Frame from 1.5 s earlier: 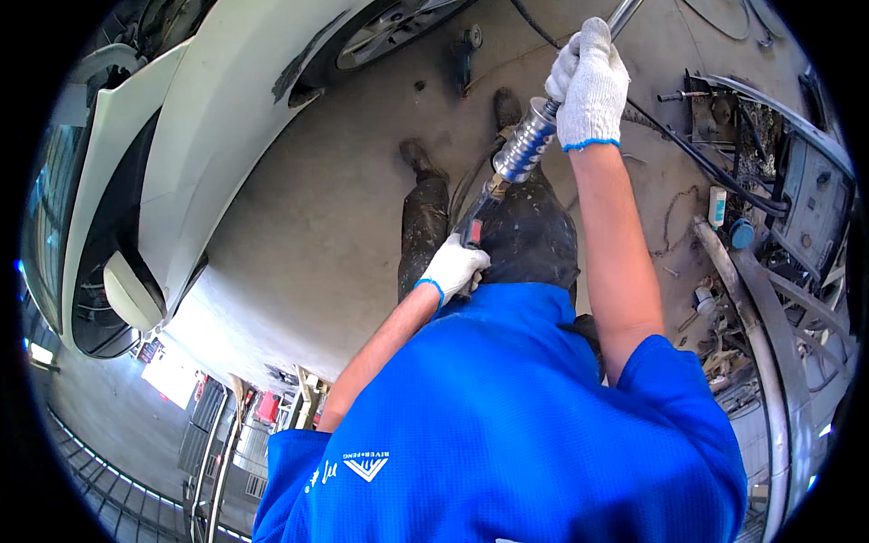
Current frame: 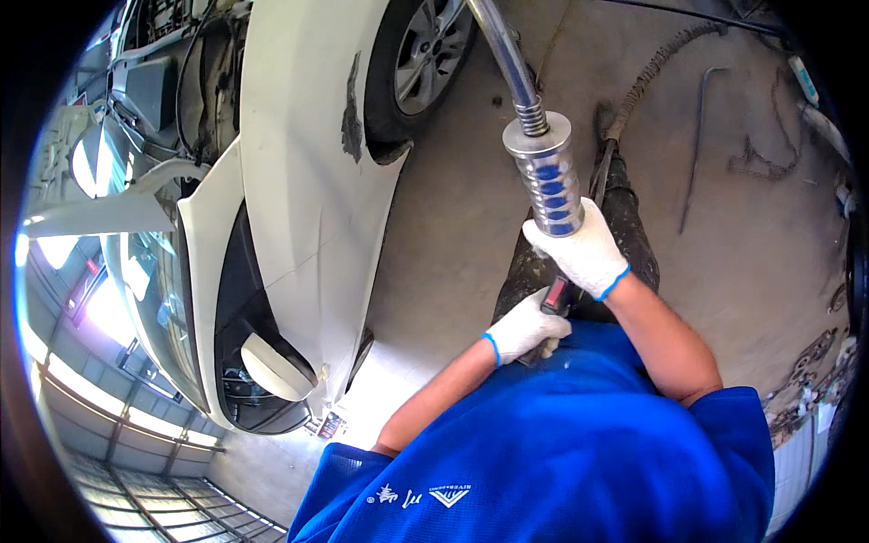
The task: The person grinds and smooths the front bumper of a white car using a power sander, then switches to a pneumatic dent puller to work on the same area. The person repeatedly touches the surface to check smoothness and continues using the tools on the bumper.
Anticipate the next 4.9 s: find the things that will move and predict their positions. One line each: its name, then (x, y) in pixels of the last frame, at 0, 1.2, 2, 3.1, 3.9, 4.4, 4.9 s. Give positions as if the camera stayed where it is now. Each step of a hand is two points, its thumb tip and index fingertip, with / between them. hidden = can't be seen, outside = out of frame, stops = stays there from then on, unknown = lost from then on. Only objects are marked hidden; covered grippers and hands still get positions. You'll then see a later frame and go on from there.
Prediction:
chrome slide-hammer dent puller: (549, 176) (607, 157) (609, 168) (599, 162) stops
left hand: (570, 326)/(564, 312) (339, 123)/(370, 73) (318, 143)/(353, 93) (324, 136)/(361, 84) (342, 144)/(364, 95) (339, 137)/(362, 87) (326, 148)/(352, 98)
right hand: (524, 229)/(537, 228) (549, 184)/(557, 194) (551, 187)/(559, 195) (545, 181)/(552, 191) stops

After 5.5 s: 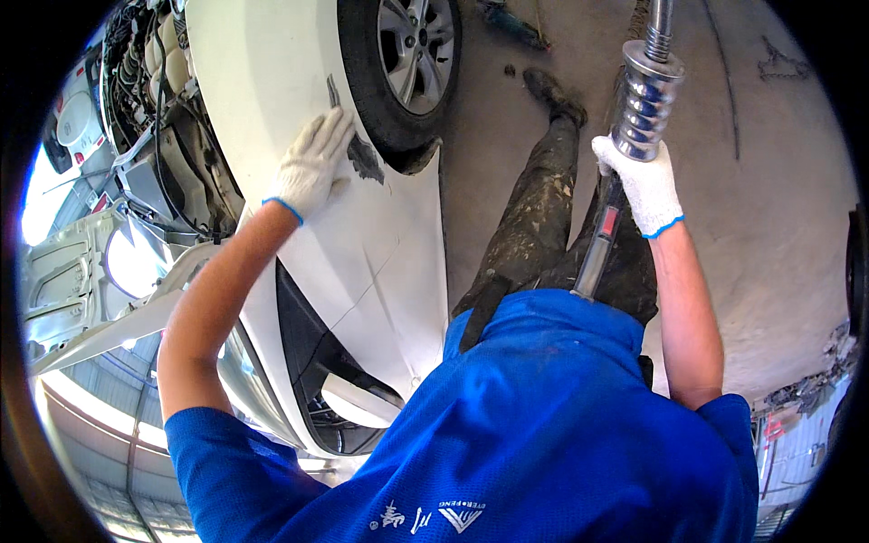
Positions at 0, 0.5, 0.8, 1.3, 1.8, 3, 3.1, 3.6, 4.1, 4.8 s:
chrome slide-hammer dent puller: (645, 103) (642, 102) (639, 105) (649, 106) (668, 110) stops
left hand: (343, 186)/(352, 124) (330, 187)/(338, 127) (344, 173)/(355, 112) (324, 195)/(336, 133) (327, 205)/(328, 151) (325, 122)/(342, 62) (312, 137)/(330, 72) (310, 171)/(332, 109) (311, 163)/(333, 97) (321, 194)/(341, 134)
right hand: (592, 146)/(605, 150) (591, 145)/(603, 152) (590, 145)/(602, 154) (600, 148)/(612, 158) (614, 152)/(624, 159) (610, 143)/(620, 151) (612, 141)/(621, 148) stops

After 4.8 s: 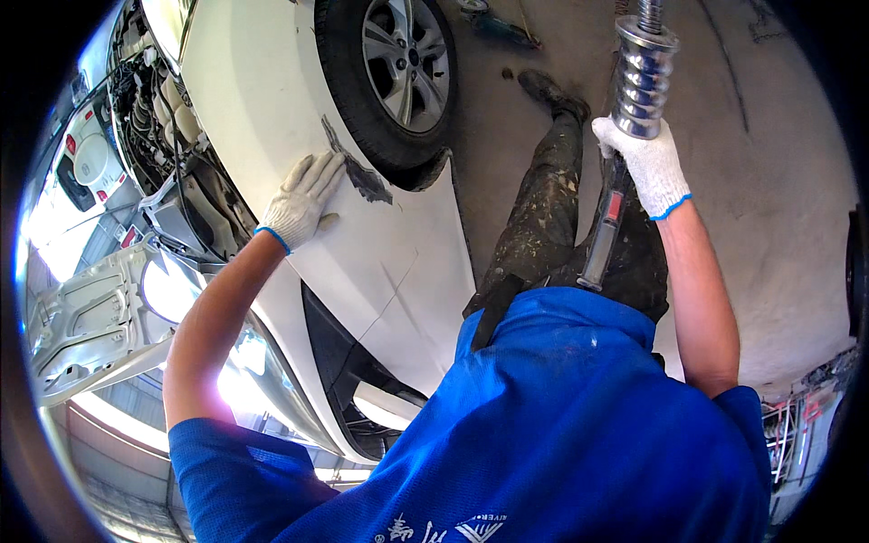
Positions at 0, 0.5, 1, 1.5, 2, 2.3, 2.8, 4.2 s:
chrome slide-hammer dent puller: (641, 81) (623, 70) (598, 64) (612, 76) (583, 66) (542, 38) (574, 37) (570, 76)
left hand: (334, 218)/(344, 162) (343, 227)/(349, 172) (365, 170)/(354, 122) (440, 256)/(411, 229) (407, 255)/(367, 267) (377, 239)/(357, 268) (373, 177)/(345, 176) (538, 167)/(522, 148)
right hand: (591, 125)/(603, 134) (577, 129)/(591, 135) (562, 134)/(579, 137) (578, 138)/(584, 134) (577, 122)/(588, 117) (557, 79)/(568, 77) (570, 78)/(581, 78) (569, 122)/(581, 118)

